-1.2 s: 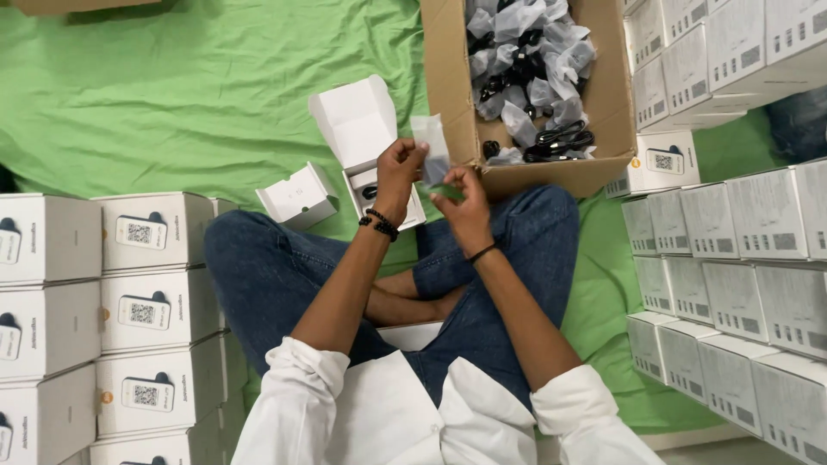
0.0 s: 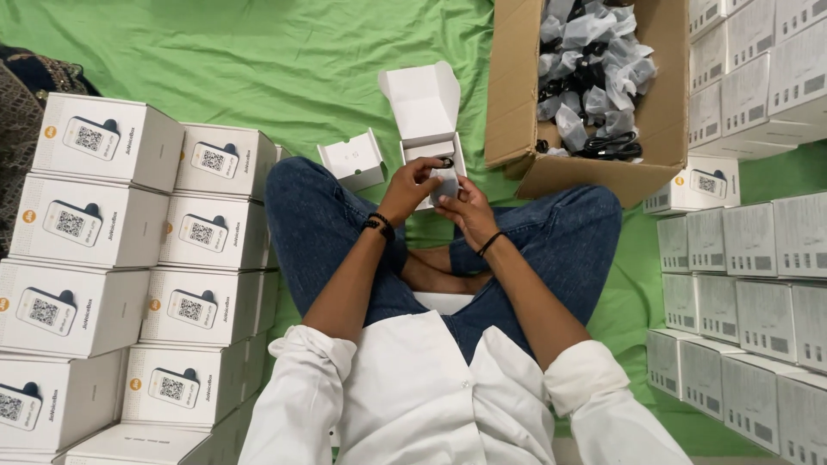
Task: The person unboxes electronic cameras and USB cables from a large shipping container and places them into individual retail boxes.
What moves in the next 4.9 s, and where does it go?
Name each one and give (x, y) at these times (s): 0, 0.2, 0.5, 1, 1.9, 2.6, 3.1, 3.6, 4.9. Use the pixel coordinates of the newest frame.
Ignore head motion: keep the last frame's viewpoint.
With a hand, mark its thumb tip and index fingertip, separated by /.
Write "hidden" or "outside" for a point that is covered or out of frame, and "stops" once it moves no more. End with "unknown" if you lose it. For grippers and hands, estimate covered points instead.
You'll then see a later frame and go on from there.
small item in translucent plastic bag: (445, 185) (444, 184) (437, 168) (431, 156) (432, 155) (429, 152) hidden hidden hidden
white cardboard insert: (353, 161) (353, 161) (353, 161) (353, 161) (353, 161) (347, 141) (376, 124) (442, 153) (433, 149)
left hand: (440, 179)/(441, 164) (430, 173)/(430, 164) (412, 181)/(411, 158) (411, 184)/(410, 158) (411, 188)/(409, 158) (359, 150)/(318, 140) (357, 134)/(343, 124) (413, 156)/(415, 144) (442, 160)/(446, 153)
right hand: (445, 198)/(452, 175) (444, 192)/(442, 183) (438, 170)/(440, 175) (432, 158)/(433, 162) (435, 156)/(436, 149) (392, 150)/(388, 135) (408, 137)/(411, 120) (469, 162)/(473, 148) (460, 190)/(463, 162)

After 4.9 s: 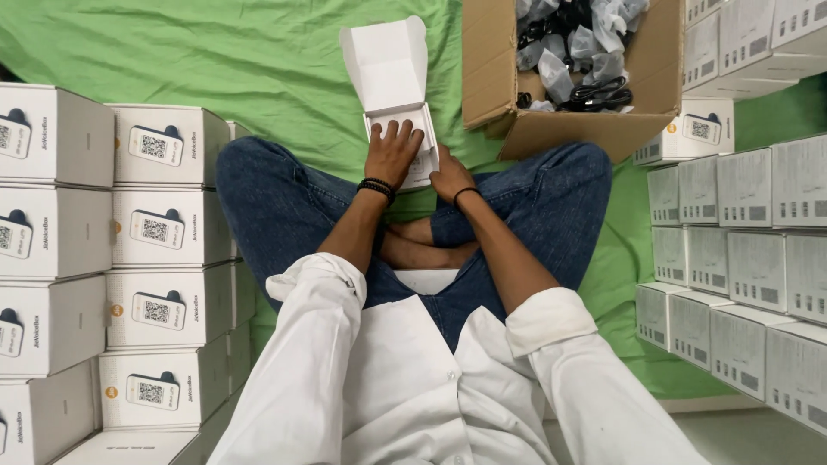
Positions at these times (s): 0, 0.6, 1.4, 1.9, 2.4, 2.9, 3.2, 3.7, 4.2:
white retail box with hinged lid: (397, 120) (404, 126) (404, 131) (406, 144) (409, 154) (406, 161) (410, 153) (417, 150) (416, 144)
left hand: (411, 145)/(415, 137) (376, 110)/(350, 88) (327, 92)/(367, 103) (352, 104)/(370, 114) (376, 131)/(366, 121) (377, 148)/(366, 157) (380, 148)/(373, 157) (369, 133)/(372, 162) (369, 130)/(375, 131)
right hand: (436, 174)/(437, 142) (421, 103)/(431, 87) (467, 79)/(442, 93) (455, 107)/(439, 109) (435, 131)/(437, 122) (421, 148)/(436, 138) (435, 145)/(440, 139) (460, 124)/(453, 115) (453, 124)/(453, 108)

